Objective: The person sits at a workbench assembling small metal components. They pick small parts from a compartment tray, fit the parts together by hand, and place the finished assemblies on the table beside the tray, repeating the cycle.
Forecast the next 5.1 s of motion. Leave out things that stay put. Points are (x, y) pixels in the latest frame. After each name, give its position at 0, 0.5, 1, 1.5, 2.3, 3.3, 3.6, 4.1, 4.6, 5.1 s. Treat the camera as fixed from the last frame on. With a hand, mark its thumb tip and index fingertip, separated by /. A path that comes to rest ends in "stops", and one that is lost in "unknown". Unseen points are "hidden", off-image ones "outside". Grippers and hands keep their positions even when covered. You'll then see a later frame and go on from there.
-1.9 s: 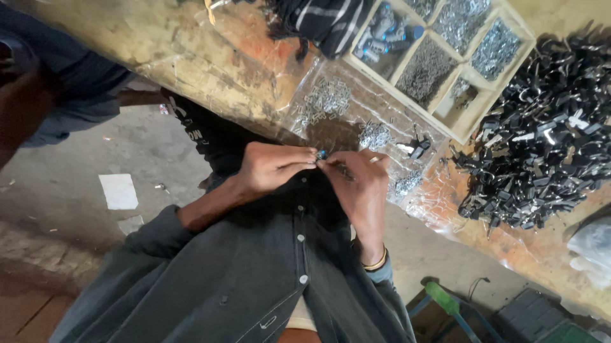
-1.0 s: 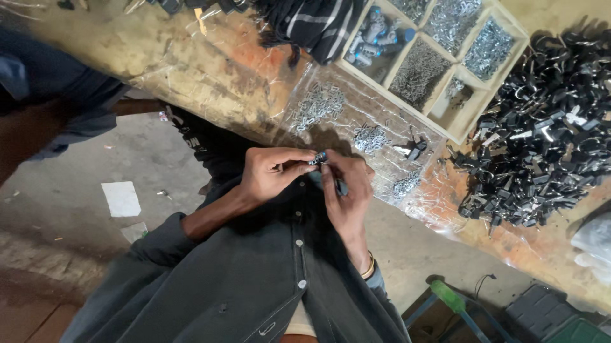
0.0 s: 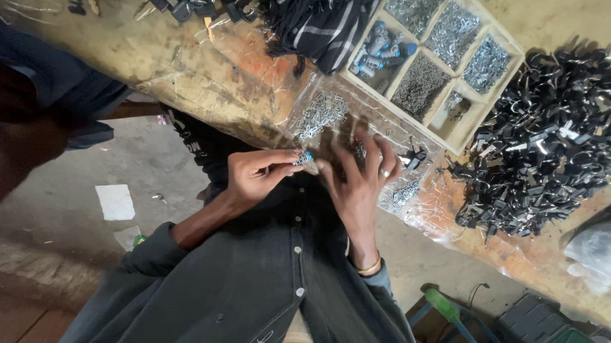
blue-capped metal lock cylinder: (303, 158) (311, 173) (295, 172) (270, 165) (258, 150) (170, 183) (156, 190) (183, 192) (189, 200) (197, 212)
bunch of black-headed keys: (414, 158) (414, 158) (414, 158) (414, 158) (414, 158) (414, 158) (414, 158) (414, 158) (414, 158) (405, 193)
left hand: (309, 153)/(313, 139) (305, 178)/(310, 163) (279, 181)/(284, 170) (256, 175)/(259, 158) (240, 160)/(246, 140) (149, 199)/(142, 170) (136, 208)/(130, 177) (171, 204)/(171, 175) (159, 243)/(160, 236) (188, 212)/(186, 184)
right hand: (317, 165)/(333, 145) (323, 189)/(327, 184) (304, 183)/(310, 175) (293, 196)/(322, 170) (256, 172)/(282, 154) (281, 251)/(333, 233) (252, 282)/(253, 278) (172, 220)/(174, 217) (183, 251)/(203, 229) (514, 250)/(525, 251)

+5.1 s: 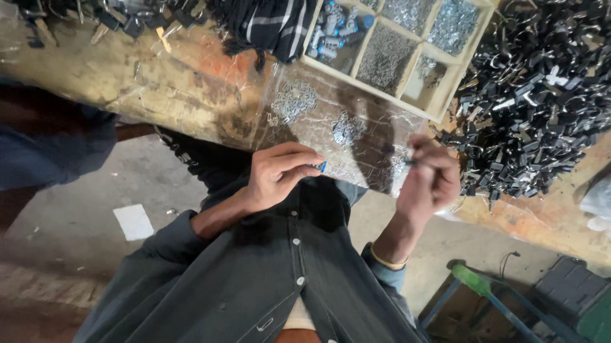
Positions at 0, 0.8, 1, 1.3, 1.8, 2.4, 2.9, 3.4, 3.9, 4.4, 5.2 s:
blue-capped metal lock cylinder: (321, 167) (314, 167) (318, 173) (361, 272) hidden hidden hidden hidden hidden hidden hidden
blue-capped metal lock cylinder: hidden hidden hidden hidden hidden hidden hidden (399, 49) (407, 29) (405, 44) (400, 51)
bunch of black-headed keys: (409, 160) (343, 174) (339, 182) hidden hidden hidden hidden hidden hidden hidden hidden
left hand: (315, 169)/(319, 157) (310, 166)/(312, 156) (311, 177)/(311, 166) (318, 223)/(314, 200) (312, 161)/(314, 144) (335, 75)/(333, 70) (341, 65)/(341, 58) (389, 57)/(404, 40) (401, 35)/(411, 15) (399, 54)/(403, 38) (397, 59)/(398, 45)
right hand: (422, 159)/(427, 159) (333, 175)/(342, 165) (320, 181)/(326, 172) (380, 202)/(376, 184) (454, 163)/(465, 148) (450, 176)/(456, 190) (410, 137)/(424, 127) (398, 69)/(409, 61) (410, 51)/(420, 39) (418, 46)/(416, 36) (412, 54)/(412, 48)

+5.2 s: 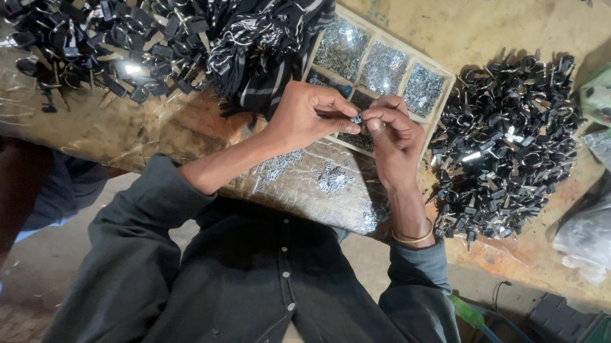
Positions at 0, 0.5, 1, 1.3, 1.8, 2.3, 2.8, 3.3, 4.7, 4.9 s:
left hand: (353, 127)/(354, 115) (352, 132)/(350, 118) (350, 133)/(350, 120) (349, 135)/(348, 122) (347, 135)/(347, 121) (346, 138)/(347, 126) (345, 134)/(348, 122) (345, 131)/(347, 121) (353, 130)/(353, 122) (354, 130)/(354, 122)
right hand: (369, 122)/(368, 117) (368, 125)/(372, 117) (362, 125)/(361, 120) (357, 130)/(357, 125) (358, 131)/(356, 123) (351, 133)/(347, 126) (363, 128)/(369, 118) (357, 133)/(357, 124) (369, 121)/(367, 117) (367, 125)/(366, 120)

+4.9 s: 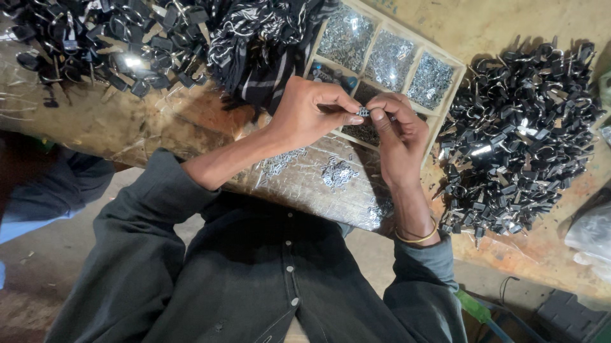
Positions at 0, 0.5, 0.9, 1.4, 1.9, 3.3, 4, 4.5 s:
blue-capped metal lock cylinder: (363, 112) (364, 115) (367, 113) (334, 159) (294, 220) (242, 204) (253, 205) (271, 212)
bunch of black-headed keys: hidden hidden (440, 150) (383, 176) (377, 181) stops
left hand: (356, 119)/(356, 110) (359, 120)/(360, 112) (358, 117)/(358, 108) (322, 160)/(323, 152) (286, 227)/(289, 214) (237, 214)/(232, 205) (247, 213)/(242, 204) (265, 217)/(261, 208)
right hand: (371, 113)/(370, 107) (372, 120)/(370, 105) (412, 140)/(419, 129) (362, 207)/(375, 190) (324, 234)/(324, 229) (258, 222)/(266, 201) (281, 221)/(284, 217) (301, 222)/(301, 218)

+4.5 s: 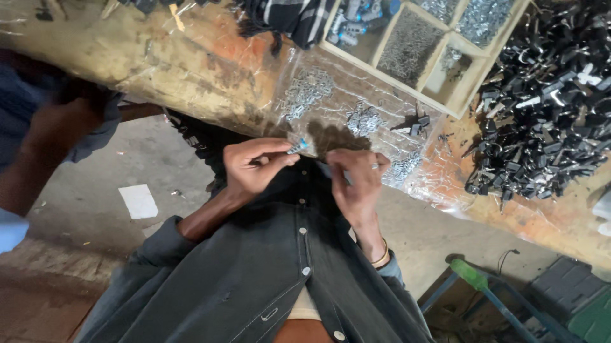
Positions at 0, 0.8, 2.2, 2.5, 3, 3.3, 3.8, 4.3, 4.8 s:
blue-capped metal lock cylinder: (299, 147) (326, 161) (316, 165) (317, 166) (316, 167) (314, 168) (312, 171) stops
left hand: (292, 153)/(288, 142) (320, 168)/(320, 157) (306, 175)/(308, 163) (308, 176)/(310, 163) (307, 177)/(308, 164) (305, 177)/(307, 164) (296, 179)/(301, 171) (300, 179)/(303, 166) (300, 182)/(302, 168)
right hand: (332, 160)/(333, 154) (335, 172)/(338, 164) (350, 173)/(369, 158) (334, 185)/(342, 176) (330, 181)/(337, 178) (329, 182)/(330, 171) (312, 184)/(317, 180) (340, 190)/(343, 182) (317, 187)/(325, 176)

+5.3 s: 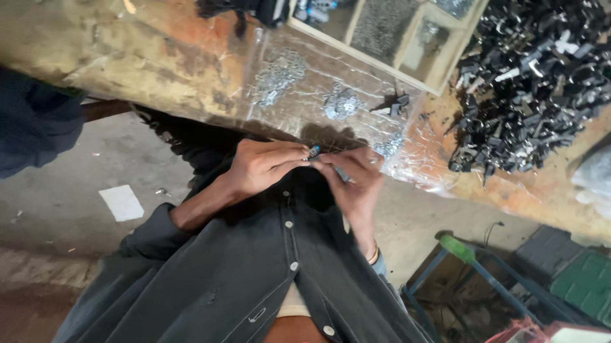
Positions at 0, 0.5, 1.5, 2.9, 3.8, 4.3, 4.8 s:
left hand: (302, 162)/(302, 151) (299, 158)/(300, 146) (300, 159)/(300, 148) (297, 158)/(297, 146) (296, 160)/(295, 147) (296, 159)/(295, 144) (305, 174)/(312, 165)
right hand: (320, 164)/(328, 158) (340, 172)/(356, 152) (340, 168)/(344, 165) (341, 155)/(352, 139) (324, 159)/(327, 153) (311, 159)/(314, 151) (311, 178)/(322, 163)

